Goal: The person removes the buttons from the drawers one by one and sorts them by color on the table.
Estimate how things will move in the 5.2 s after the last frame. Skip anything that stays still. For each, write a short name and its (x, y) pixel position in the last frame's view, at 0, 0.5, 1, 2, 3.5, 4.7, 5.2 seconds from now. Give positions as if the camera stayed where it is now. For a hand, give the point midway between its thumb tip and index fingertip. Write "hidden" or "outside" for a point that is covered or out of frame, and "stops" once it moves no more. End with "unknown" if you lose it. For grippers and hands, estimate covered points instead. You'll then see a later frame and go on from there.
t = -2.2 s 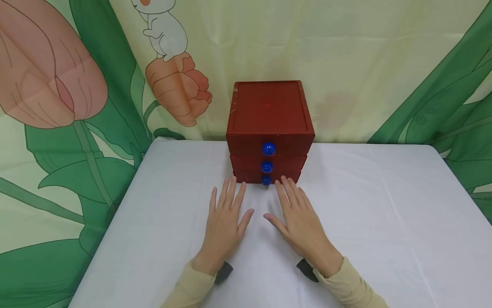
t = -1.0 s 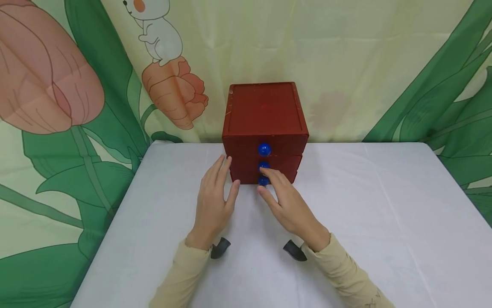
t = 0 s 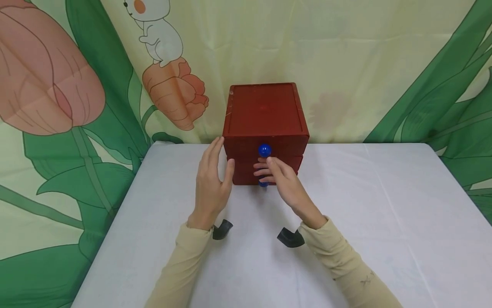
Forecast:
red drawer with blue knob: (266, 146) (266, 146) (266, 146) (266, 146) (266, 154) (266, 162) (266, 165)
left hand: (231, 149) (229, 138) (228, 134) (228, 130) stops
right hand: (264, 159) (263, 153) (262, 152) (262, 152) (262, 164) (263, 174) (263, 177)

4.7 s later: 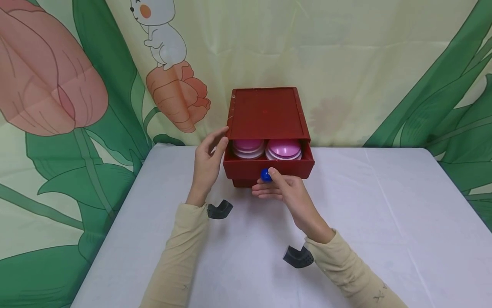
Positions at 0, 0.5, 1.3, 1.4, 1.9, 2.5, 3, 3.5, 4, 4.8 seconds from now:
red drawer with blue knob: (268, 164) (268, 167) (269, 172) (269, 172) (270, 175) (270, 177) (270, 178) (270, 179) (270, 181) (270, 183)
right hand: (265, 176) (265, 179) (266, 187) (266, 187) (267, 190) (267, 193) (268, 196) (268, 199) (268, 201) (269, 205)

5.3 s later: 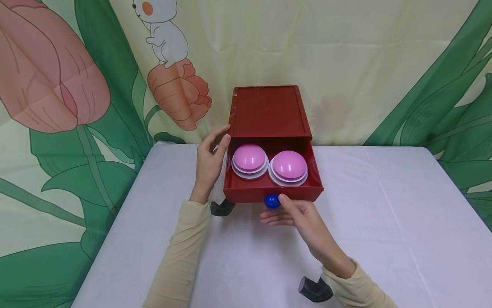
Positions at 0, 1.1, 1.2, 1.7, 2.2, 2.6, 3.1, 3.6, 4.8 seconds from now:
right hand: (274, 200) (292, 197) (292, 196) (300, 186) (303, 172) (299, 165) (293, 165) (289, 163) (285, 169)

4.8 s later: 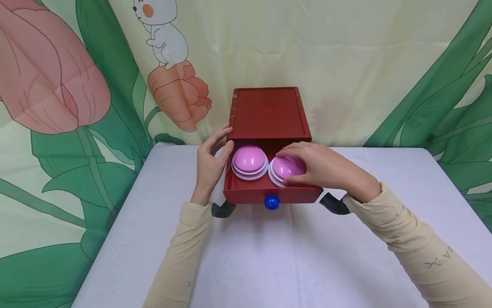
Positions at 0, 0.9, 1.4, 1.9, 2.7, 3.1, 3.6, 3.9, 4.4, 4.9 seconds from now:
pink button with white base: (288, 169) (288, 167) (288, 163) (291, 157) (307, 149) (317, 148) (327, 148) (332, 148) (337, 150) (338, 156)
right hand: (285, 170) (285, 169) (285, 164) (292, 157) (308, 149) (318, 148) (329, 147) (334, 147) (338, 149) (338, 154)

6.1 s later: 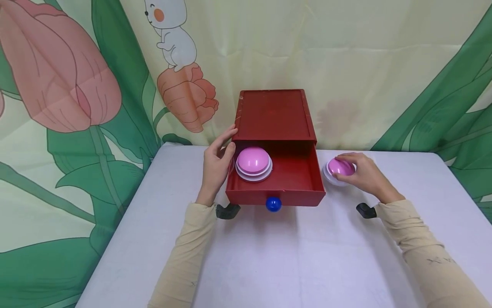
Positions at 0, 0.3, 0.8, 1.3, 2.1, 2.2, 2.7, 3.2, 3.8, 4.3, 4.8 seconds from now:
right hand: (339, 167) (340, 170) (338, 172) (337, 168) (326, 147) (324, 145) (322, 139) (307, 137) (280, 136) (267, 139) (255, 153)

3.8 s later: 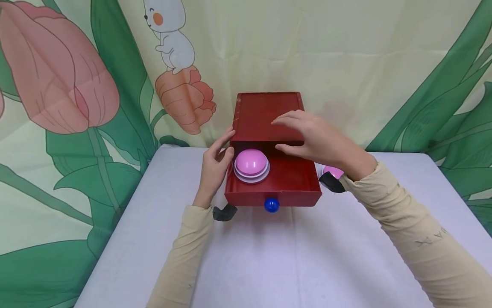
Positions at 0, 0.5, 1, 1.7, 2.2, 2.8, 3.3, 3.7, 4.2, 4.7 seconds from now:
pink button with white base: (251, 165) (251, 165) (251, 165) (252, 166) (251, 166) (253, 169) (257, 169) (261, 166) (271, 163) (282, 160)
right hand: (278, 137) (265, 140) (253, 153) (247, 167) (246, 168) (249, 170) (253, 170) (258, 167) (268, 165) (280, 161)

